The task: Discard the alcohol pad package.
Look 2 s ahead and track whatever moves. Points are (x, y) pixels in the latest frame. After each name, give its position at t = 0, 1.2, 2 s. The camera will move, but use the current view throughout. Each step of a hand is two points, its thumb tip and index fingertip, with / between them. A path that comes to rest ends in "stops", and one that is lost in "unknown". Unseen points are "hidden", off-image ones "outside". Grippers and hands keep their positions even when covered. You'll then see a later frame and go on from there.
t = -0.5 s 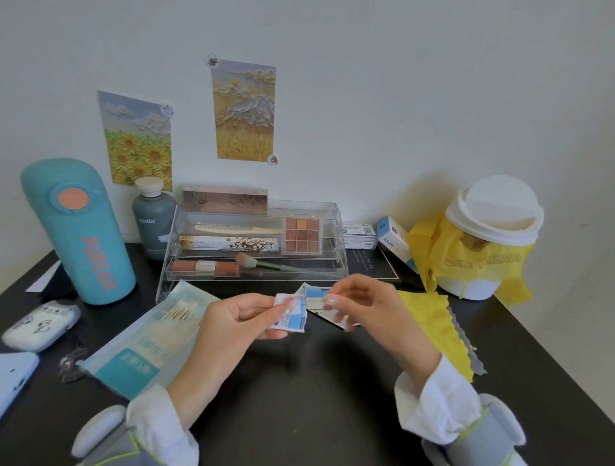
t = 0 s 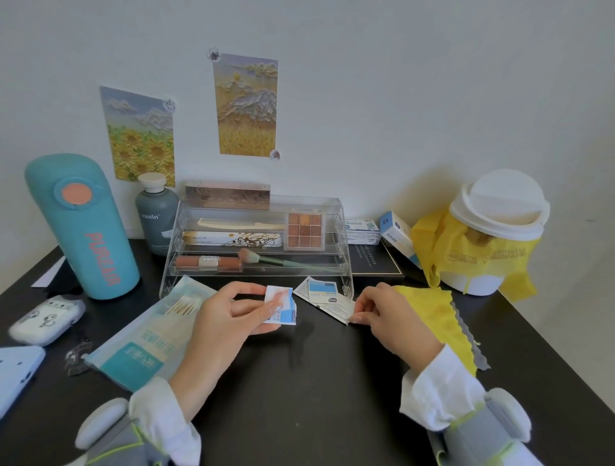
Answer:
opened blue and white alcohol pad package: (281, 306) (322, 286) hidden
left hand: (280, 303)/(269, 290) (297, 300)/(295, 294) (280, 301)/(282, 284)
right hand: (349, 315)/(356, 312) (331, 282)/(330, 278) (510, 218)/(485, 219)

